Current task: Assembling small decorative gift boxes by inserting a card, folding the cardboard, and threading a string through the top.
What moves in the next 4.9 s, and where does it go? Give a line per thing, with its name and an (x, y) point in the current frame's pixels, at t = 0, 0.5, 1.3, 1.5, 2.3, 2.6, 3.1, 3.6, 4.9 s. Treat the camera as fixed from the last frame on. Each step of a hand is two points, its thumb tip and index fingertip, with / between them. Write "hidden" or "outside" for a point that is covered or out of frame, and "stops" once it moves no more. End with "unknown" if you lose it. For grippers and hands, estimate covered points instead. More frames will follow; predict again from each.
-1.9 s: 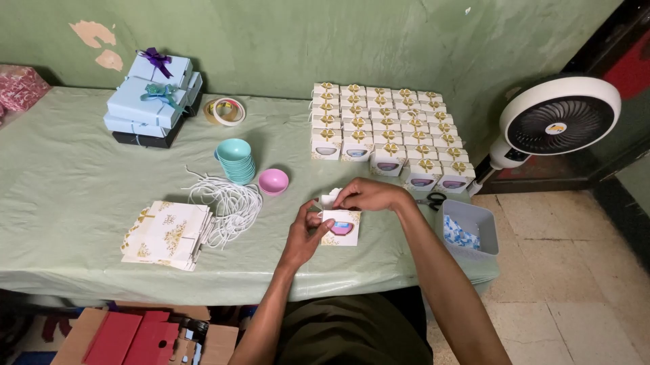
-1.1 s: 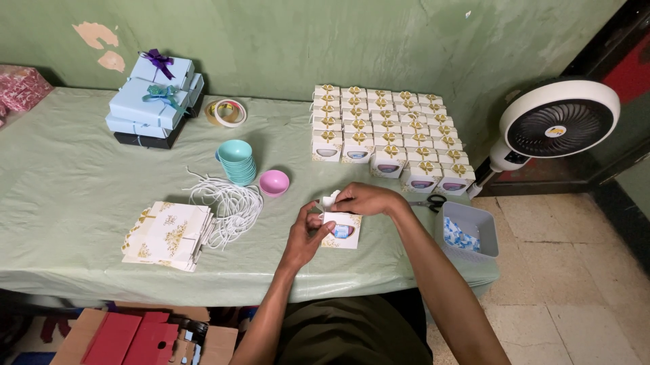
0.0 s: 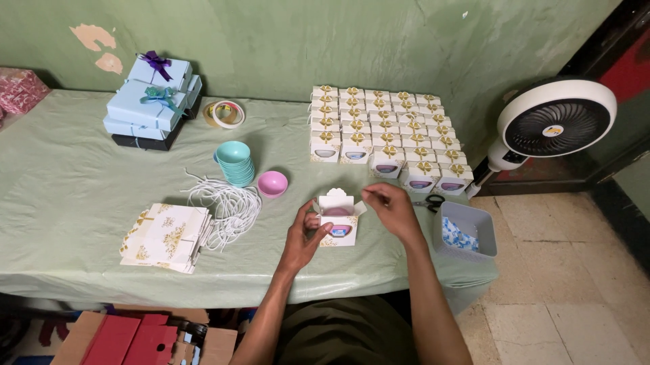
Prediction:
left hand: (332, 225)/(315, 201) (331, 229)/(319, 198) (329, 233)/(330, 209) (333, 235)/(331, 211) (328, 218)/(329, 210) (326, 217)/(324, 202) (330, 215)/(329, 209) stops
right hand: (362, 194)/(363, 187) (362, 212)/(364, 204) (352, 220)/(349, 215) (362, 228)/(349, 222) (348, 223)/(356, 208) (348, 223)/(361, 200) (346, 224)/(354, 207) (346, 223)/(354, 208) (344, 220)/(345, 213)

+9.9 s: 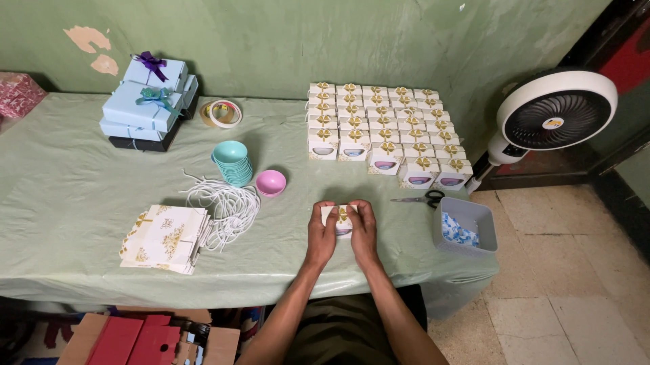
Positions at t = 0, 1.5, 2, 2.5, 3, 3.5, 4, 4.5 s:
white and gold gift box with pink bowl inside: (341, 221) (342, 217) (344, 213) (371, 188) (387, 175) stops
left hand: (336, 212)/(337, 204) (325, 202)/(324, 193) (329, 208)/(324, 194) (359, 195)/(354, 177) (375, 189)/(370, 170) (378, 192)/(372, 167) (376, 194)/(367, 170) (343, 222)/(339, 206)
right hand: (350, 208)/(350, 203) (341, 217)/(357, 198) (348, 211)/(362, 201) (375, 196)/(391, 184) (383, 189)/(405, 177) (384, 189)/(407, 177) (384, 192)/(408, 180) (352, 208)/(362, 198)

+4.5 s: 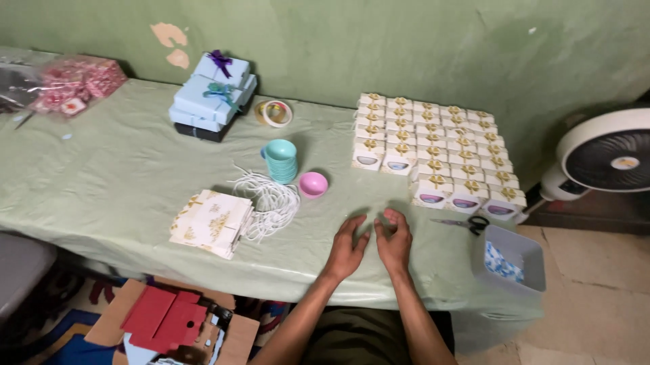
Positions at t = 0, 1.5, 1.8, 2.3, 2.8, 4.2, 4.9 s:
white and gold foldable gift box: (213, 220) (164, 217) (157, 226) (174, 223) (320, 216) (373, 224) (373, 228)
left hand: (368, 233)/(365, 216) (189, 250)/(174, 244) (173, 252)/(153, 253) (192, 251)/(165, 250) (304, 227)/(294, 211) (356, 222)/(369, 221) (359, 223)/(367, 229)
right hand: (377, 220)/(387, 211) (206, 252)/(205, 225) (199, 262)/(196, 233) (223, 247)/(235, 223) (355, 227)/(362, 213) (370, 226)/(375, 226) (383, 225)/(379, 228)

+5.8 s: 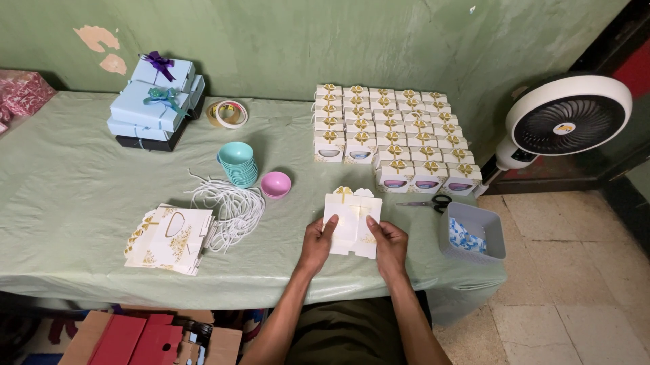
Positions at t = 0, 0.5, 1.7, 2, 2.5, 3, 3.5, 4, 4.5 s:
white and gold foldable gift box: (351, 223) (348, 221) (333, 208) (340, 210) (355, 211) (360, 214) (346, 215) (349, 220) (351, 222)
left hand: (339, 211)/(348, 223) (335, 212)/(342, 224) (339, 212)/(319, 198) (327, 209)/(313, 195) (331, 216)/(312, 198) (350, 231)/(335, 200) (331, 219)/(331, 202) (323, 199)/(333, 191) (330, 199)/(334, 191)
right hand: (367, 219)/(366, 226) (365, 220)/(365, 233) (358, 229)/(359, 207) (369, 221)/(367, 207) (378, 207)/(376, 197) (364, 202)/(366, 201) (348, 209)/(353, 202) (362, 222)/(371, 199) (364, 224)/(363, 200)

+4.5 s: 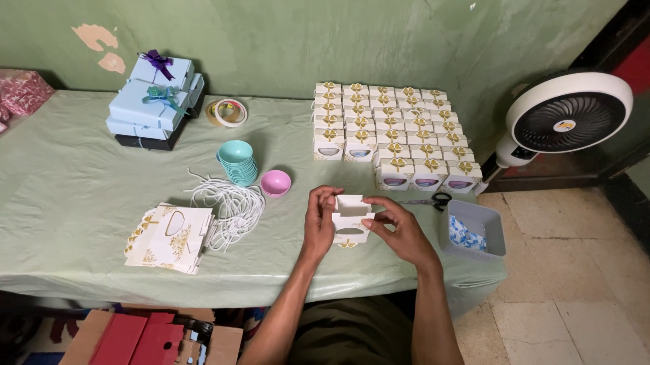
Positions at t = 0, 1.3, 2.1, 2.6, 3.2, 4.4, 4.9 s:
left hand: (330, 197)/(333, 189) (338, 208)/(339, 202) (347, 209)/(348, 194) (346, 210)/(343, 193) (345, 214)/(349, 197) (346, 219)/(338, 205) (345, 219)/(344, 207)
right hand: (364, 222)/(363, 198) (367, 216)/(372, 204) (370, 210)/(369, 192) (367, 211)/(369, 192) (368, 212)/(379, 199) (364, 213)/(379, 208) (355, 214)/(370, 208)

